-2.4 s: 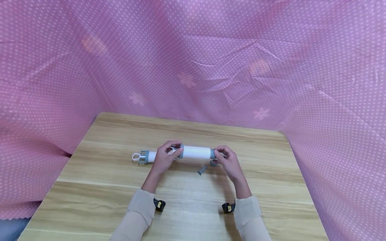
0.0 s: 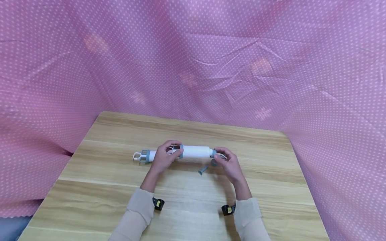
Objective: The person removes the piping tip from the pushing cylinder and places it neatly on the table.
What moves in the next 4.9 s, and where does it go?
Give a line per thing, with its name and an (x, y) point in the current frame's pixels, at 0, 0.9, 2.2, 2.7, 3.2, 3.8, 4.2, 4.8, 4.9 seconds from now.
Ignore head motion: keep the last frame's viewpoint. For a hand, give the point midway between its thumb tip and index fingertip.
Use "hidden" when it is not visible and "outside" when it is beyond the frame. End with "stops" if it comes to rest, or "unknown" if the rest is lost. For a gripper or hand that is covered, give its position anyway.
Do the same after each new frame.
white piping syringe cylinder: (193, 152) (177, 141) (165, 138) stops
left hand: (179, 146) (165, 135) (153, 132) (152, 133) (152, 132) (151, 131) (150, 129) (159, 128) (162, 130)

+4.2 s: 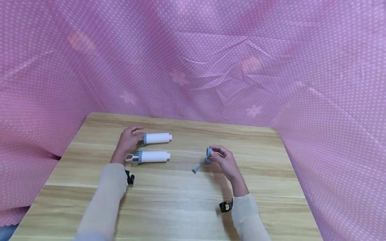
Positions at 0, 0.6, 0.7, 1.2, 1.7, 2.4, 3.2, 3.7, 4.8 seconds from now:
blue-grey screw ring: (209, 152) (205, 152) (205, 152) (202, 149) (198, 149) stops
blue-grey piping tip: (216, 153) (213, 153) (212, 153) (208, 150) (204, 150) (201, 152) stops
left hand: (142, 130) (151, 130) (154, 131) (177, 141) (194, 146) (191, 147) stops
right hand: (207, 150) (204, 150) (203, 150) (200, 147) (195, 148) (194, 150) (199, 149) stops

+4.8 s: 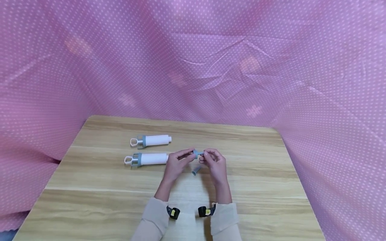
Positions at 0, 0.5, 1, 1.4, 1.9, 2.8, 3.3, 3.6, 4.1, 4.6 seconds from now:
blue-grey screw ring: (196, 154) (196, 154) (197, 155) (197, 154) (197, 154) (198, 152) (202, 152) (205, 148) stops
blue-grey piping tip: (201, 155) (201, 154) (200, 155) (199, 155) (197, 154) (193, 152) (194, 150) (194, 147) stops
left hand: (192, 152) (192, 152) (193, 152) (193, 153) (193, 152) (194, 151) (193, 147) (191, 144) stops
right hand: (201, 152) (200, 152) (200, 153) (198, 153) (198, 154) (195, 152) (200, 149) (203, 147) stops

